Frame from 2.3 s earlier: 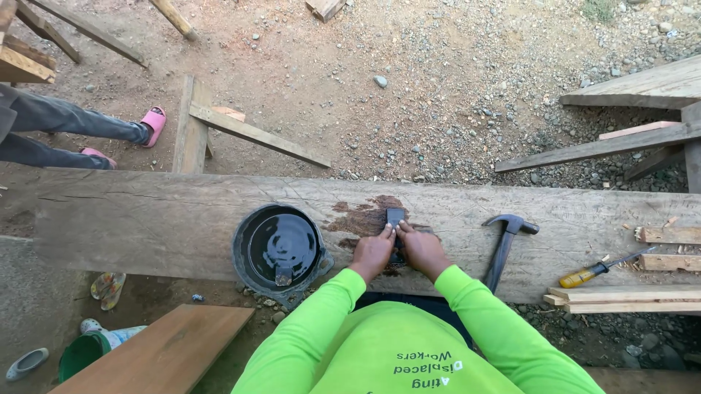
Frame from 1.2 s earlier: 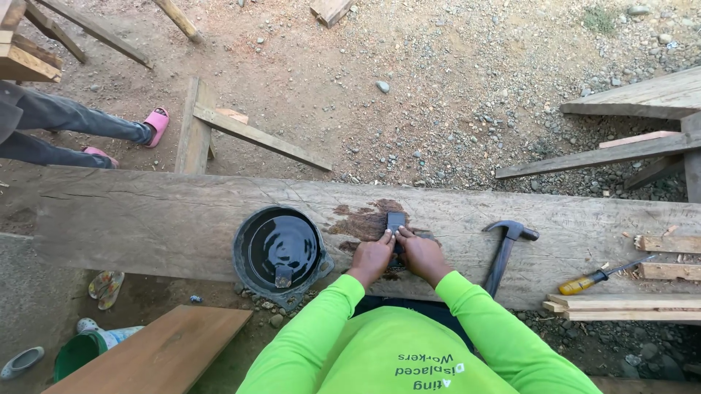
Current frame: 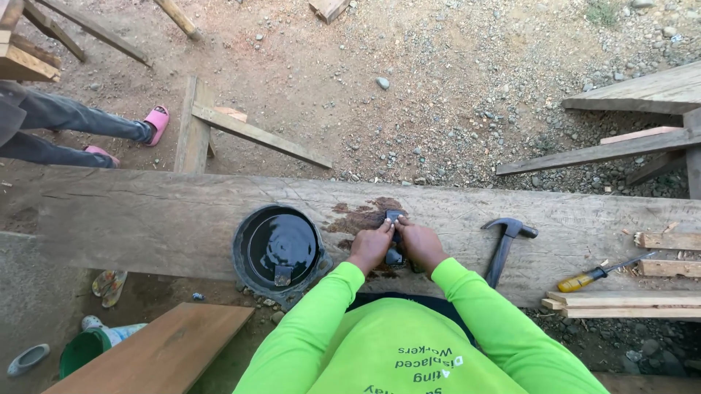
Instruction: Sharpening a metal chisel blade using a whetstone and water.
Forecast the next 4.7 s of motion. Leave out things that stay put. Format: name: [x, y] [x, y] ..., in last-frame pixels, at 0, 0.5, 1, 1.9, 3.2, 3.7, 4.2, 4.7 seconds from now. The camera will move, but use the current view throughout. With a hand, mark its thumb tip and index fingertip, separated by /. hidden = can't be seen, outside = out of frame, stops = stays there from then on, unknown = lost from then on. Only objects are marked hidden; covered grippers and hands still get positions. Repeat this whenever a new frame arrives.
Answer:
flat metal chisel blade: [392, 233] [393, 238] [398, 260] [392, 216] [380, 241] [381, 238] [394, 229] [395, 231]
left hand: [383, 239]/[389, 229] [390, 245]/[392, 232] [392, 262]/[400, 249] [377, 240]/[386, 226] [385, 261]/[379, 239] [363, 251]/[378, 233] [382, 250]/[390, 233] [373, 246]/[390, 236]
right hand: [403, 246]/[398, 226] [405, 246]/[396, 228] [408, 269]/[406, 253] [420, 278]/[428, 257] [417, 284]/[423, 266] stops

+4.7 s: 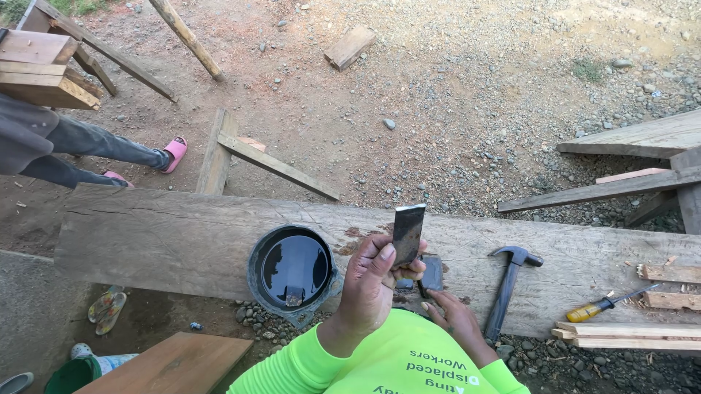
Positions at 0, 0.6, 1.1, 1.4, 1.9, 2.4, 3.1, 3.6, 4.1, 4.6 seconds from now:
flat metal chisel blade: [406, 236] [426, 233] [440, 231] [443, 230] [441, 230] [439, 231] [312, 245] [298, 254] [300, 259] [327, 268]
left hand: [387, 250]/[401, 242] [421, 267]/[417, 246] [437, 269]/[428, 244] [440, 269]/[431, 244] [436, 268]/[429, 244] [436, 270]/[429, 245] [321, 255]/[302, 237] [302, 265]/[290, 258] [304, 273]/[292, 263] [334, 283]/[317, 262]
right hand: [425, 305]/[429, 291] [424, 305]/[428, 289] [425, 306]/[427, 292] [425, 307]/[429, 293] [424, 307]/[427, 292] [424, 307]/[427, 293] [422, 307]/[426, 293] [415, 308]/[420, 295] stops

